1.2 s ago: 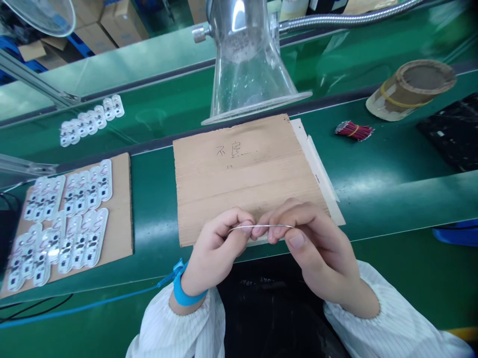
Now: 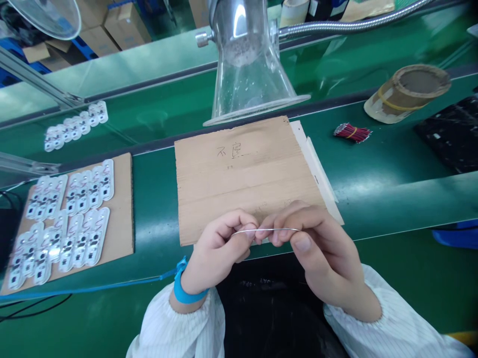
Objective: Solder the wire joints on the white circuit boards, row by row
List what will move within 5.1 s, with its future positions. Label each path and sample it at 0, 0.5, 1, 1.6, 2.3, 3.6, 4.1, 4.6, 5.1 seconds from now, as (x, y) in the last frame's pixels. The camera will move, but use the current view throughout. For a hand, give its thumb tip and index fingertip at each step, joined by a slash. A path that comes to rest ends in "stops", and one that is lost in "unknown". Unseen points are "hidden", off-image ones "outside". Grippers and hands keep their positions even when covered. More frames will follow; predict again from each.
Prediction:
thin silver solder wire: (266, 230) (268, 234) (270, 236) (270, 235) (265, 230) (269, 237) (270, 240) (271, 239) (273, 236)
left hand: (258, 225)/(251, 241) (262, 230)/(253, 245) (259, 234)/(254, 255) (257, 234)/(255, 252) (259, 230)/(256, 243) (261, 231)/(253, 247) (263, 232)/(251, 248) (263, 231)/(248, 250) (261, 236)/(252, 255)
right hand: (293, 236)/(279, 244) (291, 246)/(278, 250) (299, 252)/(283, 258) (298, 246)/(283, 255) (294, 238)/(281, 246) (300, 248)/(285, 254) (294, 252)/(282, 255) (294, 254)/(280, 257) (299, 250)/(284, 258)

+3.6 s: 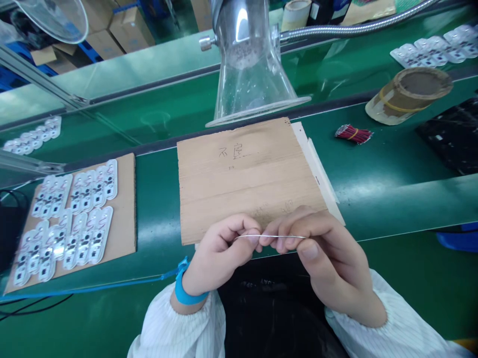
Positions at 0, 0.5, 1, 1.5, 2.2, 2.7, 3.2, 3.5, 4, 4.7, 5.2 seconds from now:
thin silver solder wire: (270, 236) (271, 239) (272, 238) (274, 235) (268, 228) (257, 189) (293, 196) (288, 184) (255, 231) (255, 226) (257, 226)
left hand: (262, 230)/(254, 246) (264, 232)/(251, 247) (264, 230)/(249, 249) (262, 235)/(252, 254) (258, 233)/(252, 251) (211, 185)/(217, 200) (212, 180)/(209, 196) (224, 194)/(220, 202) (250, 212)/(256, 223) (250, 216)/(254, 220) (253, 216)/(256, 221)
right hand: (300, 246)/(285, 252) (295, 250)/(283, 254) (294, 253)/(280, 255) (300, 249)/(285, 256) (293, 233)/(281, 241) (347, 226)/(327, 218) outside outside/(456, 187) (264, 237)/(258, 248) (263, 230)/(257, 245) (266, 228)/(259, 242)

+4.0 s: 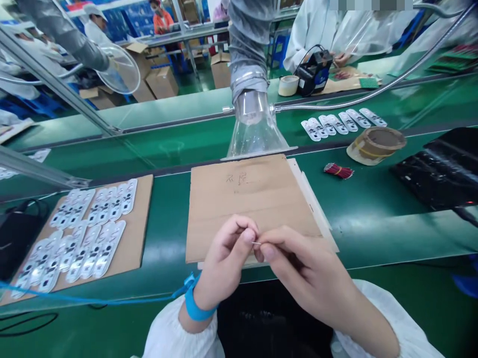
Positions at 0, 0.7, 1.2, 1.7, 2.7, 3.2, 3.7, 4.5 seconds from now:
left hand: (253, 227)/(257, 238) (252, 229)/(255, 235) (255, 229)/(257, 235) (257, 230)/(258, 236) (260, 235)/(256, 242) (259, 238)/(253, 244) (262, 239)/(254, 244) (250, 232)/(244, 237)
right hand: (263, 246)/(258, 257) (263, 241)/(258, 253) (265, 240)/(259, 251) (265, 240)/(260, 253) (267, 245)/(261, 262) (265, 248)/(256, 261) (266, 249)/(258, 264) (275, 235)/(266, 250)

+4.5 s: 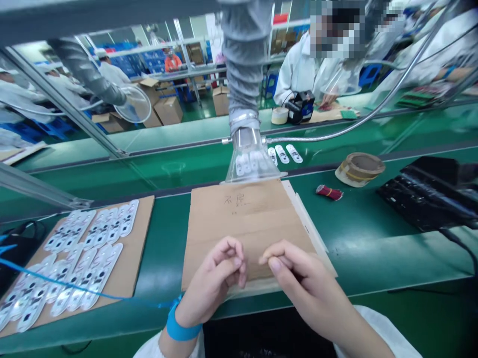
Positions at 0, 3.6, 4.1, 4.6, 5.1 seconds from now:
thin silver solder wire: (252, 263) hidden (154, 289) (160, 279) (165, 271)
white oval circuit board: hidden hidden (184, 175) (209, 199) (234, 210)
white oval circuit board: hidden hidden (194, 171) (244, 205) (244, 205)
white oval circuit board: (195, 125) (195, 125) (195, 125) (195, 125) (185, 156)
white oval circuit board: (282, 154) (276, 197) (263, 216) (258, 216) (258, 216)
white oval circuit board: (294, 153) (299, 200) (281, 202) (271, 202) (264, 203)
right hand: (268, 257)/(260, 273) (273, 201)/(272, 199) (266, 194)/(264, 206) (271, 202)/(273, 209) (268, 203)/(272, 212)

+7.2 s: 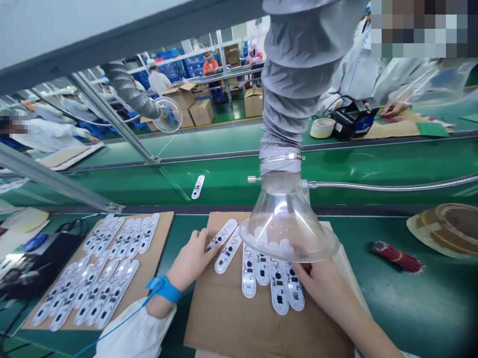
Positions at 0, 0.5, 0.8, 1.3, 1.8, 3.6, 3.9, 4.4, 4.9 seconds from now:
white oval circuit board: (221, 237) (240, 274) stops
white oval circuit board: (229, 251) (250, 268) stops
white oval circuit board: (198, 187) (190, 186) (186, 185) (212, 252) (225, 258) (225, 235) stops
white oval circuit board: (279, 282) (281, 270) (282, 265) (281, 265) (288, 277) hidden (290, 274) stops
white oval circuit board: (294, 280) (299, 271) (299, 266) hidden hidden hidden (305, 275) stops
black soldering iron: hidden hidden hidden hidden hidden hidden (427, 311) (375, 299) (367, 297)
left hand: (221, 245)/(214, 243) (196, 192)/(190, 194) (193, 187)/(187, 188) (214, 251)/(204, 256) (233, 269)/(230, 243) (263, 253)/(251, 255) (257, 248)/(247, 252) (252, 247)/(242, 254) (250, 251)/(233, 256)
right hand: (291, 257)/(287, 245) (286, 254)/(284, 240) (287, 249)/(285, 236) (268, 284)/(264, 254) (264, 295)/(267, 249) unknown

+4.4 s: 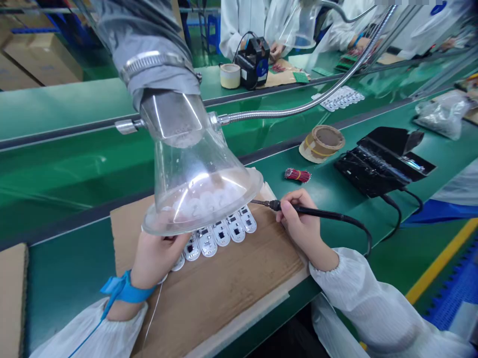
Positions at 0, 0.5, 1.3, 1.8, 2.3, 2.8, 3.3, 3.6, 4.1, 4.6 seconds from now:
black soldering iron: (293, 208) (288, 209) (285, 209) (290, 207) (284, 211) (282, 210) (289, 209) (285, 211) (281, 210) (285, 212)
left hand: (188, 221)/(178, 235) (188, 227)/(167, 244) (189, 226)/(168, 246) (190, 223)/(190, 224) (189, 222)/(190, 224) (190, 222)/(171, 242) (182, 218)/(163, 238) stops
right hand: (281, 199)/(283, 206) (276, 202)/(279, 207) (273, 203)/(277, 207) (280, 201)/(283, 207) (270, 205)/(274, 209) (269, 202)/(275, 209) (278, 196)/(283, 206) (272, 201)/(278, 208) (269, 200)/(276, 208) (275, 201)/(281, 210)

